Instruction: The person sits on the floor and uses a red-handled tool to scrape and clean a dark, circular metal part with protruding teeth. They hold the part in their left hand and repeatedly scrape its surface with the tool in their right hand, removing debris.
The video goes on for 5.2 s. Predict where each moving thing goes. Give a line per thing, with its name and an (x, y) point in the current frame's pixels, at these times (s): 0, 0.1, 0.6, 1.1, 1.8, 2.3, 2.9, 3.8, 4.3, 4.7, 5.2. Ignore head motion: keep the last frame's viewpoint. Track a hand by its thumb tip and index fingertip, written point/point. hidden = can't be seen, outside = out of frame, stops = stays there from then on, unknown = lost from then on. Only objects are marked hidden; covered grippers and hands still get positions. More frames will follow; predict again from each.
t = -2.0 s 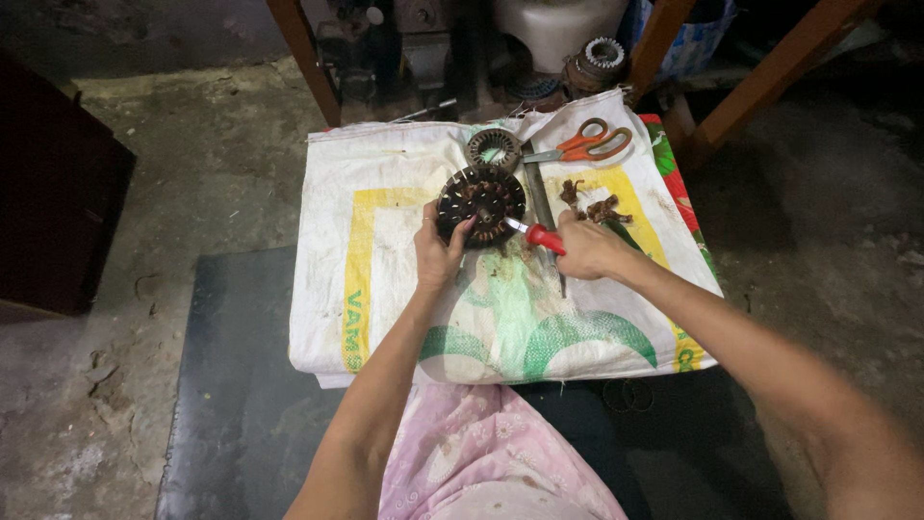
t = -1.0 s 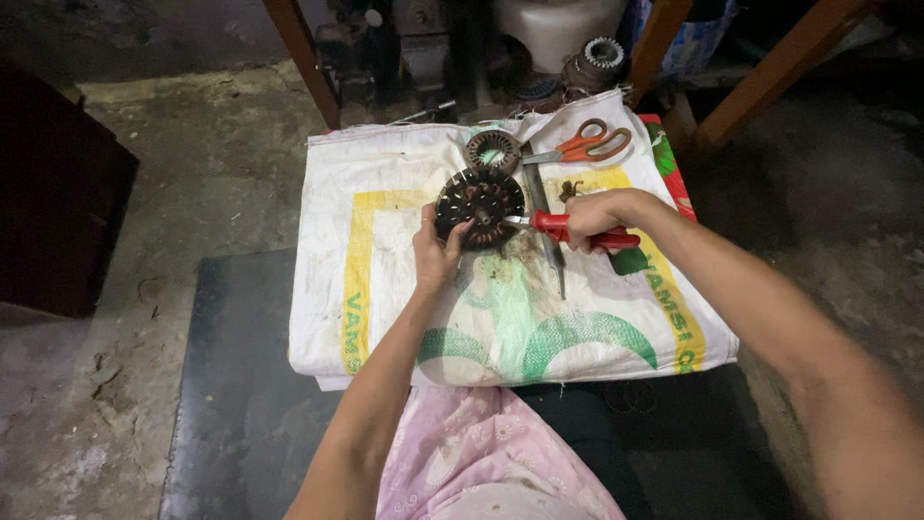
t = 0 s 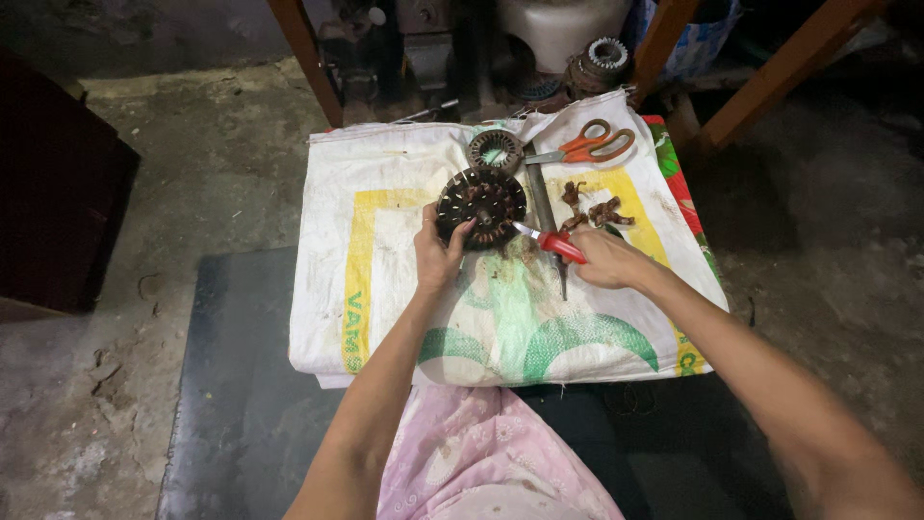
red-handled cutting pliers: (557, 246) (557, 246) (555, 244) (554, 241) (554, 241) (552, 243) (553, 242) (548, 227) (562, 239) (574, 252) (549, 228)
right hand: (586, 269)/(575, 261) (583, 268)/(573, 262) (583, 266)/(569, 263) (581, 265)/(566, 264) (574, 258)/(573, 247) (544, 285)/(578, 259) (559, 284)/(578, 267) (556, 251)/(578, 251) (573, 266)/(570, 235) (567, 255)/(566, 263) (547, 223)/(554, 230)

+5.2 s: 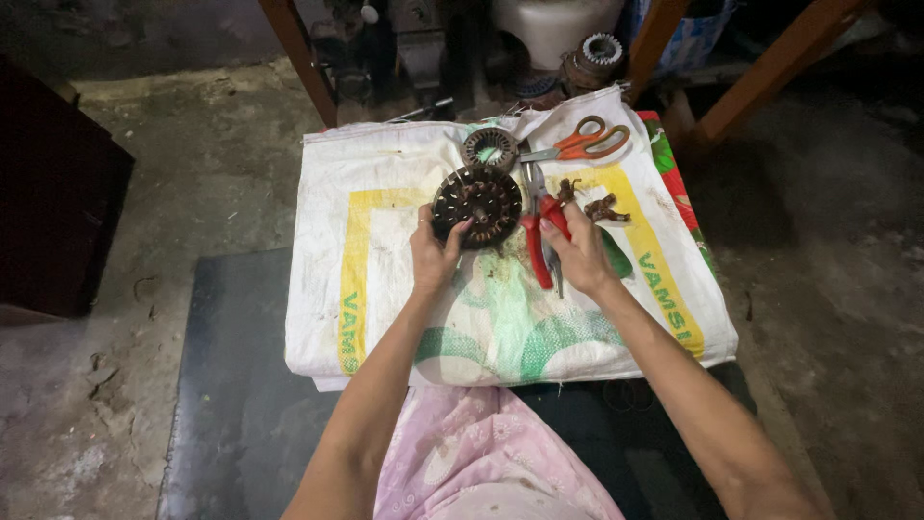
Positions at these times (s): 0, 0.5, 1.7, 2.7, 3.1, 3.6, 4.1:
red-handled cutting pliers: (544, 225) (564, 206) (541, 228) (551, 256) (549, 249) (548, 243) (550, 240)
right hand: (542, 221)/(549, 227) (571, 222)/(574, 218) (539, 244)/(544, 237) (564, 283)/(562, 278) (568, 274)/(572, 264) (568, 266)/(563, 259) (572, 260)/(563, 250)

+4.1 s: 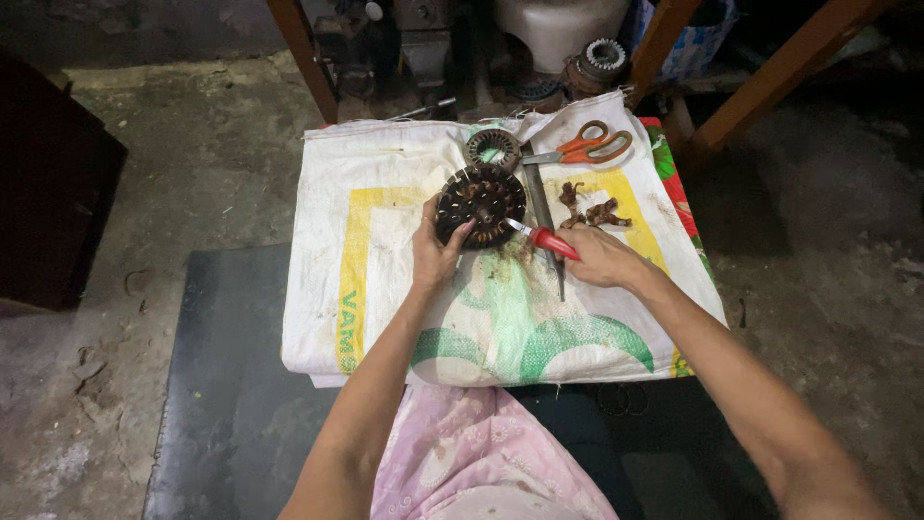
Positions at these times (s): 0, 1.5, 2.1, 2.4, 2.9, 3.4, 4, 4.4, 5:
right hand: (573, 264)/(564, 253) (549, 280)/(574, 262) (554, 268)/(579, 261) (562, 254)/(582, 257) (576, 263)/(571, 258) (580, 270)/(571, 265) (576, 270)/(571, 264) (578, 262)/(569, 258) (551, 259)/(574, 231)

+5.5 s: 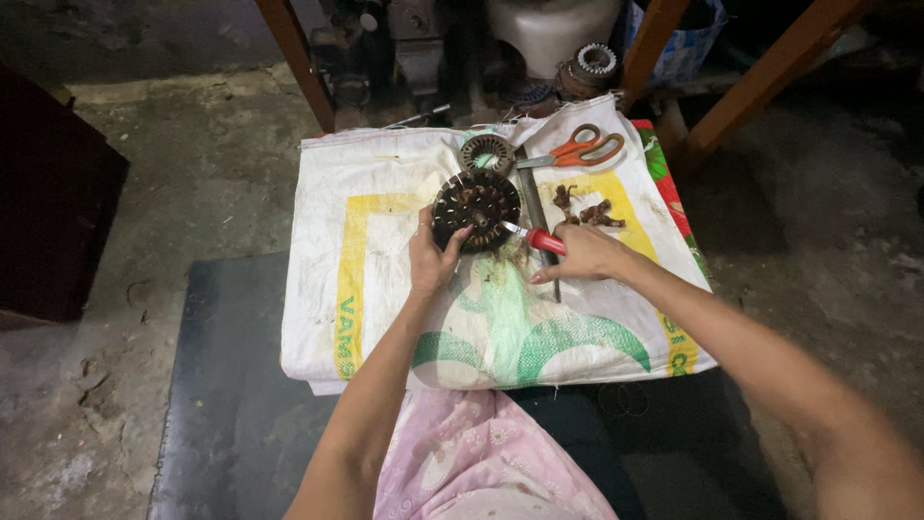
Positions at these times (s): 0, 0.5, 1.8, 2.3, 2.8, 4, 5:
right hand: (536, 284)/(569, 256) (547, 281)/(573, 263) (564, 244)/(567, 244) (574, 263)/(569, 258) (575, 269)/(567, 263) (567, 255)/(567, 256) (577, 265)/(569, 266)

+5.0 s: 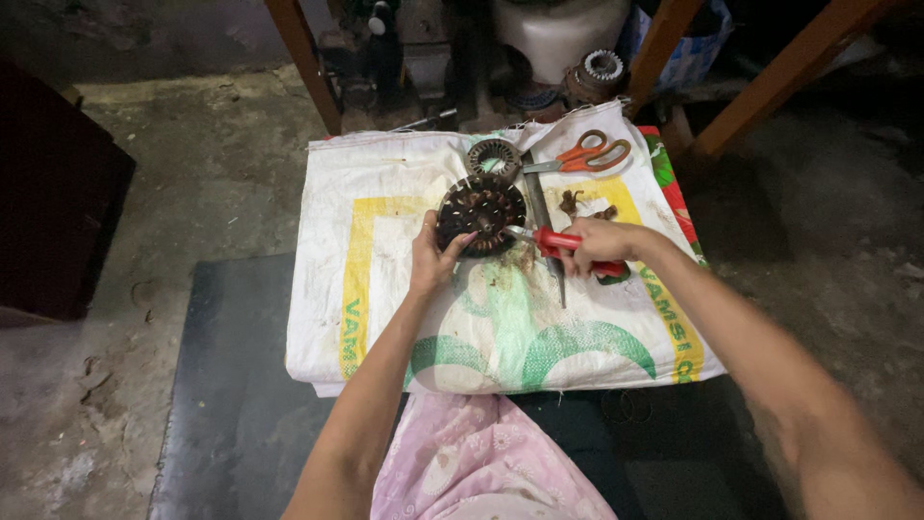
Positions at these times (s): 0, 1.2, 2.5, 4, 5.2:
red-handled cutting pliers: (559, 243) (552, 251) (538, 222) (556, 254) (542, 248)
right hand: (584, 271)/(575, 272) (571, 272)/(569, 254) (555, 244)/(564, 247) (580, 276)/(566, 268) (566, 268)/(570, 267)

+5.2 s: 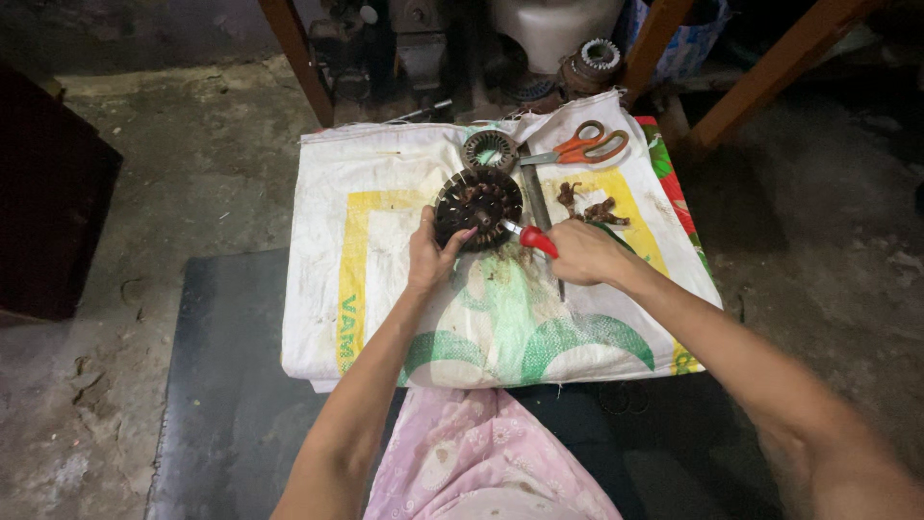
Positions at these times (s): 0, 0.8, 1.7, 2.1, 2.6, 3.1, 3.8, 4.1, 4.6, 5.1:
red-handled cutting pliers: (540, 241) (549, 251) stops
left hand: (468, 230)/(442, 215) (455, 193)/(450, 217) (435, 178)/(438, 211) (436, 178)/(439, 214) (440, 184)/(443, 212) (441, 194)/(442, 214) stops
right hand: (564, 262)/(568, 260) (570, 273)/(573, 264) (577, 280)/(568, 269) (569, 277)/(557, 262) (578, 269)/(572, 264) (577, 277)/(572, 270) (568, 280)/(568, 273) (556, 279)/(567, 257) (536, 296)/(572, 275) (543, 294)/(573, 282)

